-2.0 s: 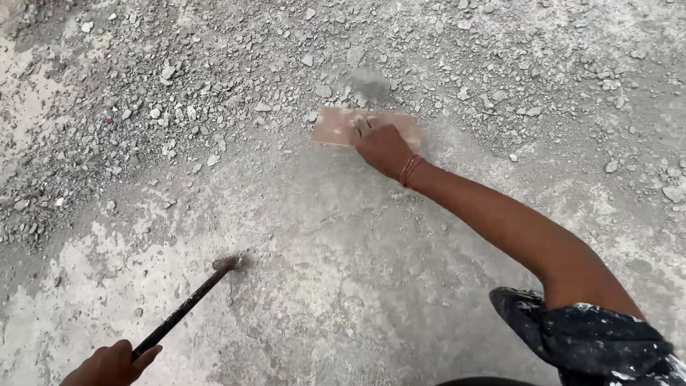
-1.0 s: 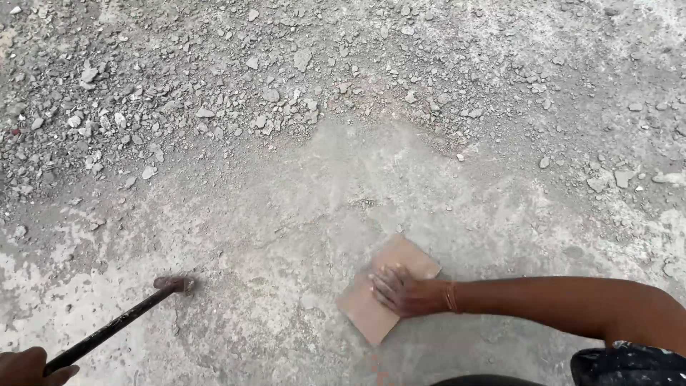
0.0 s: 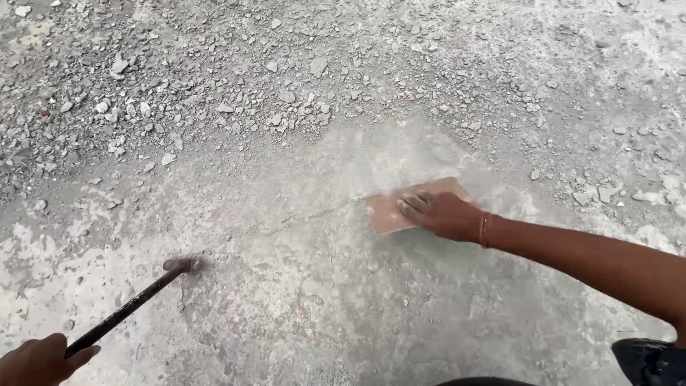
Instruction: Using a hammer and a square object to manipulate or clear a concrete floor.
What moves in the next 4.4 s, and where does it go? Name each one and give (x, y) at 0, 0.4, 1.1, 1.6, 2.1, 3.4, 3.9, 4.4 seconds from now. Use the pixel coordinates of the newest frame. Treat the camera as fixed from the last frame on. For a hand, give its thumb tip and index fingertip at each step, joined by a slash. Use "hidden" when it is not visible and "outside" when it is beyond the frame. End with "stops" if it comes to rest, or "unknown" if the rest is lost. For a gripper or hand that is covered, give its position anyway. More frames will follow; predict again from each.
claw hammer with black handle: (123, 311) (143, 311) (124, 330) (137, 323) (181, 330) (171, 257) (131, 277) (130, 271)
flat rectangular rust-brown scraper plate: (418, 206) (411, 147) (294, 162) (345, 116) (502, 251) (412, 307) (411, 318) (409, 322)
left hand: (92, 348)/(55, 362) (121, 346)/(96, 358) (123, 353)/(102, 352) (109, 371)/(102, 377) (187, 368)/outside (172, 317)/(184, 354) (142, 317)/(165, 345) (138, 317)/(161, 343)
right hand: (416, 220)/(401, 208) (409, 162)/(405, 153) (300, 168)/(297, 159) (357, 125)/(359, 126) (513, 250)/(502, 242) (440, 308)/(423, 305) (432, 314)/(417, 313) (433, 317)/(417, 318)

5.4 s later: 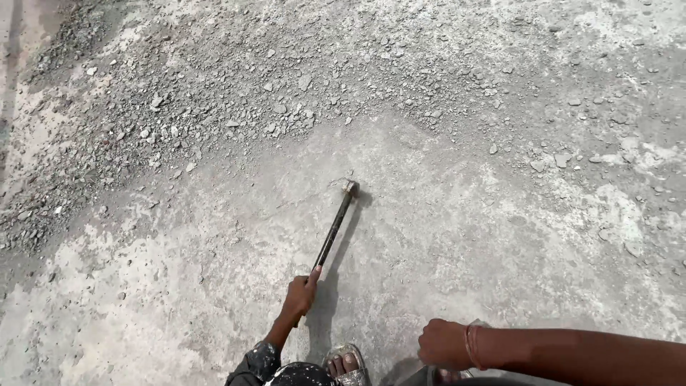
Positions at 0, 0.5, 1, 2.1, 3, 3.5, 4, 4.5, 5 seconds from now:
claw hammer with black handle: (328, 242) (319, 206) (274, 133) (261, 183) (267, 238) (330, 247) (388, 256) (517, 303) (501, 323)
flat rectangular rust-brown scraper plate: hidden hidden hidden hidden (353, 242) (404, 120) (406, 229) (406, 229) (406, 271)
left hand: (314, 264)/(308, 289) (317, 245)/(318, 259) (289, 206)/(302, 221) (276, 240)/(289, 262) (259, 284)/(261, 282) unknown
right hand: (441, 357)/(442, 350) (435, 366)/(432, 359) (418, 370)/(419, 361) (431, 372)/(434, 367) (375, 280)/(362, 269) (445, 146)/(435, 137) (408, 301)/(415, 277) (508, 334)/(517, 366) (518, 361)/outside

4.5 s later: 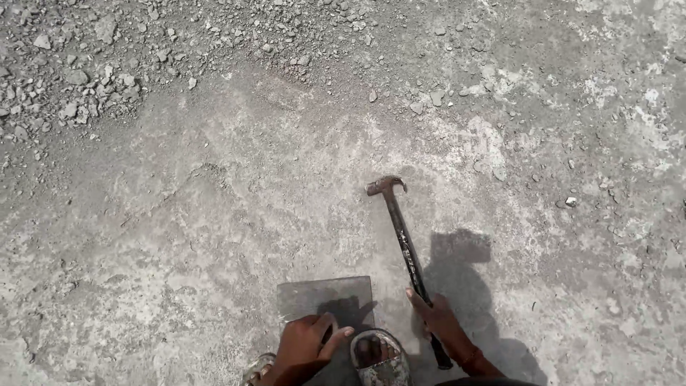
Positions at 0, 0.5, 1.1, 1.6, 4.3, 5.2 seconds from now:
claw hammer with black handle: (411, 263) (400, 283) (424, 276) (417, 280) (408, 137) (309, 225)
flat rectangular rust-brown scraper plate: (326, 306) (330, 314) (337, 332) (287, 302) outside (250, 375)
left hand: (349, 331)/(330, 333) (349, 337)/(343, 285) (349, 332)/(335, 312) (309, 288)/(293, 285) (279, 325)/(276, 316) (294, 308)/(295, 299)
right hand: (411, 294)/(423, 317) (421, 312)/(424, 340) (437, 314)/(445, 337) (436, 295)/(436, 326) (444, 176)/(425, 196) (317, 236)/(332, 264)

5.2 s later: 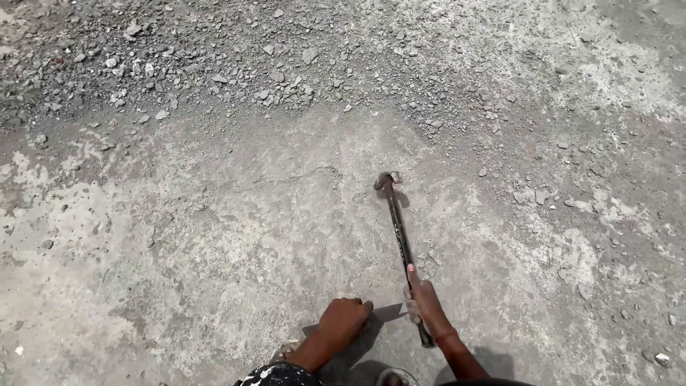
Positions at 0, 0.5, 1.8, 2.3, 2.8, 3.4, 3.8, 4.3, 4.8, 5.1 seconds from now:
claw hammer with black handle: (405, 252) (379, 230) (402, 200) (416, 206) (452, 235) (493, 267) (503, 275) (501, 284) (496, 274) (478, 278)
flat rectangular rust-brown scraper plate: (354, 320) (353, 316) (290, 326) (286, 329) (331, 304) (316, 200) (392, 362) (393, 279) (319, 319) (306, 324)
left hand: (359, 313)/(363, 307) (364, 320)/(368, 311) (302, 335)/(300, 322) (297, 333)/(294, 323) (326, 321)/(352, 297) (314, 211)/(330, 192) outside/(412, 369) (392, 287)/(408, 273) (309, 332)/(345, 322) (306, 339)/(336, 333)
right hand: (408, 264)/(408, 294) (384, 236)/(388, 265) (409, 246)/(404, 277) (416, 241)/(408, 273) unknown

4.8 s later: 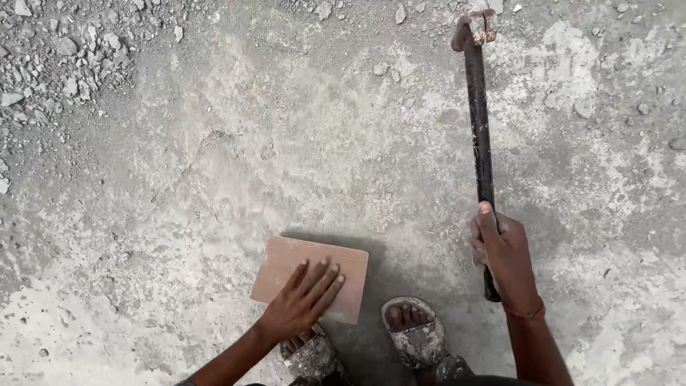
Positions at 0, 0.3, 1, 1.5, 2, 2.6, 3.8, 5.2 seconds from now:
claw hammer with black handle: (481, 150) (461, 163) (489, 185) (493, 158) (501, 175) (516, 186) (491, 157) (627, 188)
flat rectangular rust-brown scraper plate: (311, 279) (307, 282) (368, 263) (378, 202) (238, 59) (311, 92) (239, 172) outside
left hand: (311, 290)/(336, 271) (317, 291)/(336, 279) (377, 281)/(393, 267) (385, 217)/(408, 195) (261, 52)/(264, 38) (330, 112)/(342, 88) (252, 178)/(250, 160) outside
right hand: (483, 206)/(476, 242) (467, 209)/(461, 242) (487, 223)/(481, 254) (492, 206)/(490, 241) (501, 209)/(495, 243) (511, 213)/(491, 243) (489, 186)/(493, 219) (603, 227)/(583, 249)

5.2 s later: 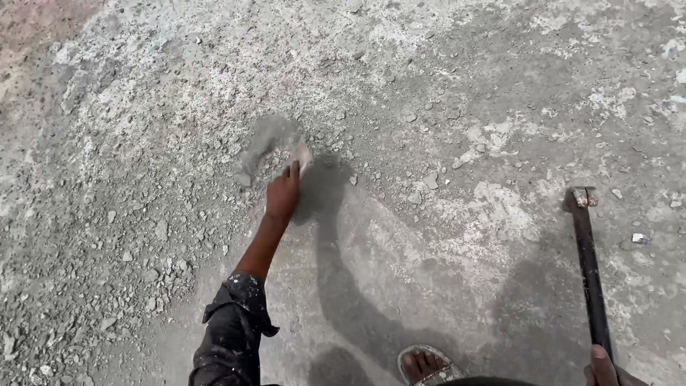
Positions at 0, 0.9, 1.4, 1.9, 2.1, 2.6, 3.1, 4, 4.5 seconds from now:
claw hammer with black handle: (593, 295) (544, 285) (597, 329) (607, 343) (600, 345) (637, 363) outside (580, 326) (494, 325)
flat rectangular rust-brown scraper plate: (289, 172) (418, 310) (347, 160) (413, 192) (342, 137) (553, 331) (336, 145) (331, 242) (230, 347)
left hand: (289, 181)/(293, 161) (433, 324)/(443, 305) (349, 165)/(351, 157) (431, 198)/(434, 187) (362, 138)/(360, 126) (570, 355)/(583, 343) (338, 160)/(347, 143) (335, 249)/(347, 231) (235, 342)/(240, 323)
right hand: (596, 339)/(595, 368) (547, 319)/(543, 354) (590, 362)/outside (596, 376)/outside (592, 376)/outside outside outside (573, 352)/(547, 376) (500, 359)/outside

